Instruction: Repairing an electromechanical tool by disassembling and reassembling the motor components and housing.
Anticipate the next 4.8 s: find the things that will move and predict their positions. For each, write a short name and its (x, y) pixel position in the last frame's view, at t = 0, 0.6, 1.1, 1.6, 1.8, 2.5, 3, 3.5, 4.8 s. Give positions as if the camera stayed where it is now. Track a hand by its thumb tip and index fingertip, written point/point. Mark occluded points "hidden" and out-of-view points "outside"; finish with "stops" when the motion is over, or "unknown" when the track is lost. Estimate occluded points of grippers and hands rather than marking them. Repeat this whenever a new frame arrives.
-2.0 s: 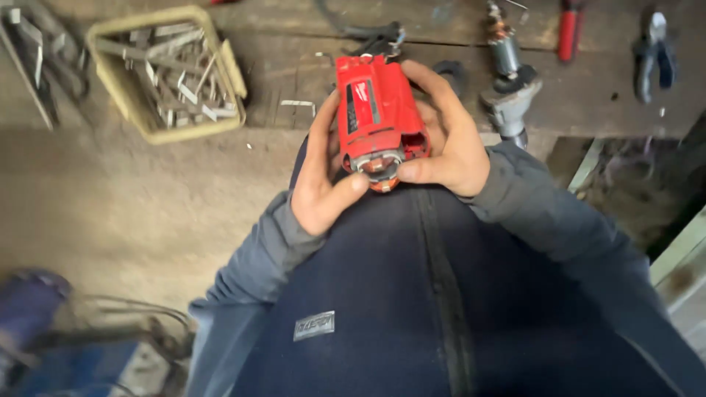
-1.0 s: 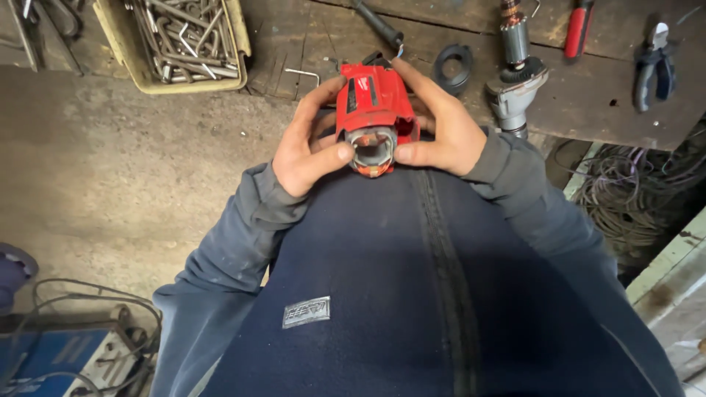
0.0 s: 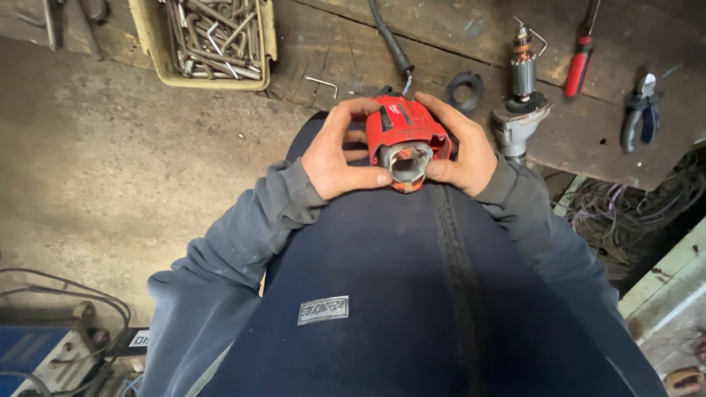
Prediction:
left hand: (385, 182)/(373, 106) (384, 170)/(369, 97) (384, 176)/(377, 97) (384, 171)/(377, 92) (383, 173)/(379, 96) (390, 166)/(389, 96) (392, 157)/(390, 99) (384, 154)/(390, 97) (390, 145)/(393, 95)
right hand: (429, 174)/(422, 96) (430, 166)/(420, 95) (430, 178)/(426, 96) (428, 177)/(437, 92) (425, 179)/(436, 95) (411, 171)/(433, 91) (412, 163)/(434, 92) (413, 160)/(435, 91) (419, 153)/(434, 89)

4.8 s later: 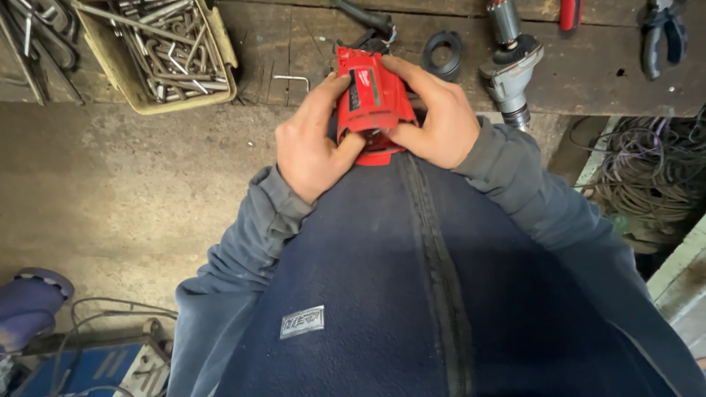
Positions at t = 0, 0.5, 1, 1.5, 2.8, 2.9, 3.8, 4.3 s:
red plastic motor housing: (371, 99) (374, 99) (375, 99) (376, 94) (393, 132) (395, 133) (368, 134) (373, 136)
steel stator with copper windings: (375, 138) (378, 136) (375, 140) (374, 135) (382, 133) (385, 133) (355, 133) (360, 139)
left hand: (355, 128)/(342, 75) (354, 131)/(349, 71) (351, 133)/(348, 78) (349, 124)/(348, 90) (396, 145)/(379, 83) (397, 147)/(382, 84) (378, 146)/(350, 77) (370, 138)/(357, 87)
right hand: (389, 128)/(388, 55) (391, 127)/(391, 57) (393, 130)/(388, 57) (391, 128)/(393, 59) (401, 121)/(392, 82) (402, 120)/(393, 84) (471, 81)/(468, 67) (427, 88)/(476, 31)

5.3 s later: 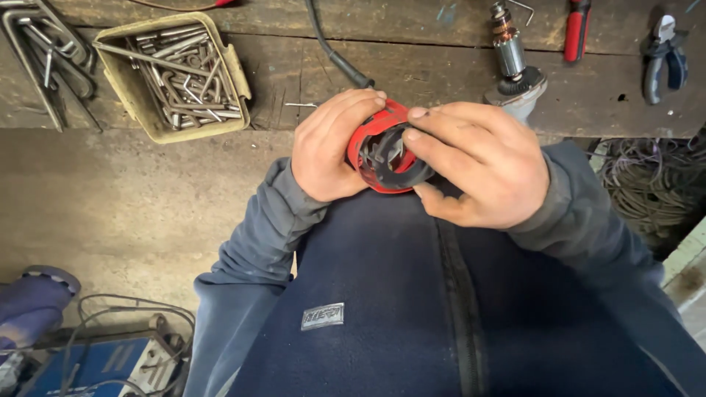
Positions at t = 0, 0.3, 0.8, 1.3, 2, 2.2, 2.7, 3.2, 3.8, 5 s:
red plastic motor housing: (383, 143) (382, 147) (389, 145) (390, 147) (389, 154) (391, 154) (388, 159) (392, 167) (398, 162) (412, 166)
black plastic baffle ring: (399, 158) (391, 166) (397, 164) (394, 164) (392, 167) (392, 166) (392, 173) (395, 177) (395, 169) (414, 179)
left hand: (393, 155)/(377, 101) (392, 155)/(380, 105) (393, 157)/(382, 103) (392, 157)/(381, 103) (399, 165)/(385, 105) (399, 164)/(385, 107) (407, 170)/(386, 112) (403, 172)/(391, 119) (406, 178)/(386, 118) (407, 171)/(395, 123)
right hand: (428, 174)/(417, 131) (422, 185)/(400, 149) (430, 184)/(405, 148) (423, 184)/(399, 146) (395, 185)/(389, 146) (401, 183)/(385, 150) (413, 174)/(393, 141) (415, 182)/(397, 157) (450, 155)/(458, 133) (424, 156)/(436, 102)

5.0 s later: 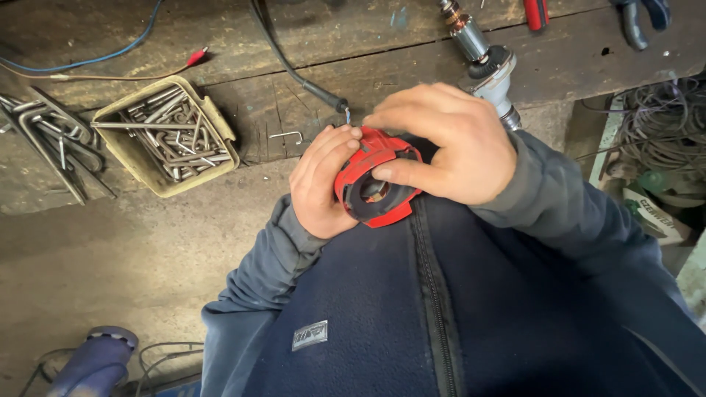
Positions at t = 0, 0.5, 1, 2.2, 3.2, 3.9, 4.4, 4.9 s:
red plastic motor housing: (377, 176) (372, 180) (366, 189) stops
black plastic baffle ring: (377, 190) (371, 192) (366, 196) (363, 197) (365, 202) (362, 195) (361, 198) (364, 200)
left hand: (381, 180)/(353, 140) (380, 186)/(356, 142) (366, 211)/(353, 142) (348, 213)/(347, 151) (349, 208)/(351, 157) (353, 210)/(348, 157) (350, 212)/(347, 162) (342, 217)/(348, 163)
right hand: (382, 167)/(379, 116) (375, 174)/(369, 141) (367, 185)/(363, 160) (382, 192)/(365, 152) (386, 186)/(368, 161) (387, 208)/(349, 129) (388, 208)/(346, 148) (388, 198)/(353, 149)

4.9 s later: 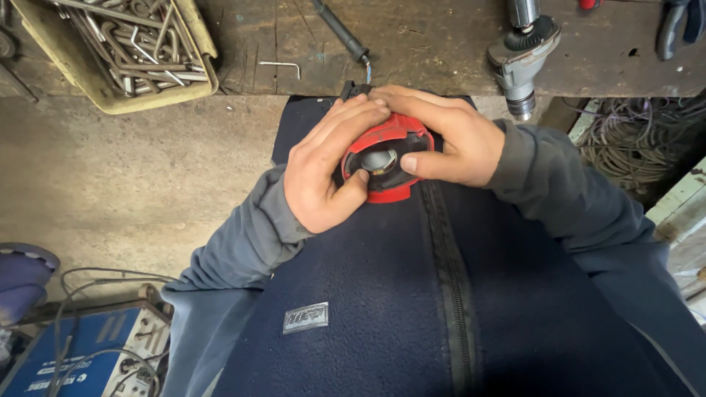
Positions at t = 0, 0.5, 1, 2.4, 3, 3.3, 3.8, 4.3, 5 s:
left hand: (354, 178)/(377, 114) (364, 154)/(378, 111) (366, 153)/(380, 117) (359, 150)/(371, 115) (362, 149)/(377, 115) (362, 152)/(380, 120) (354, 149)/(379, 114) (358, 174)/(364, 98) (356, 164)/(365, 90)
right hand: (410, 164)/(379, 97) (407, 161)/(378, 96) (404, 158)/(380, 102) (400, 170)/(376, 100) (405, 159)/(380, 101) (410, 155)/(383, 94) (407, 146)/(383, 98) (407, 169)/(380, 92) (402, 155)/(380, 92)

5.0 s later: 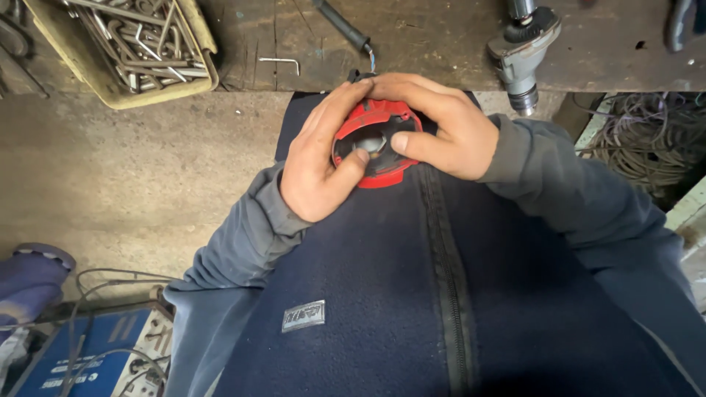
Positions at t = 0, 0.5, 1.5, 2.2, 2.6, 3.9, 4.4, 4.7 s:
red plastic motor housing: (376, 140) (375, 140) (420, 125) (410, 128) (414, 130) (400, 118) (398, 115) (405, 103)
black plastic baffle ring: (374, 147) (373, 146) (420, 138) (408, 135) (411, 137) (395, 126) (393, 124) (400, 110)
left hand: (354, 161)/(359, 88) (352, 152)/(363, 91) (399, 158)/(397, 71) (383, 132)/(396, 77) (371, 159)/(397, 80) (369, 143)/(392, 68) (373, 148)/(391, 68) (384, 166)/(381, 55)
right hand: (399, 151)/(375, 90) (395, 141)/(373, 92) (441, 111)/(416, 55) (421, 108)/(405, 78) (433, 113)/(410, 73) (413, 121)/(401, 56) (411, 117)/(398, 57) (421, 98)/(409, 48)

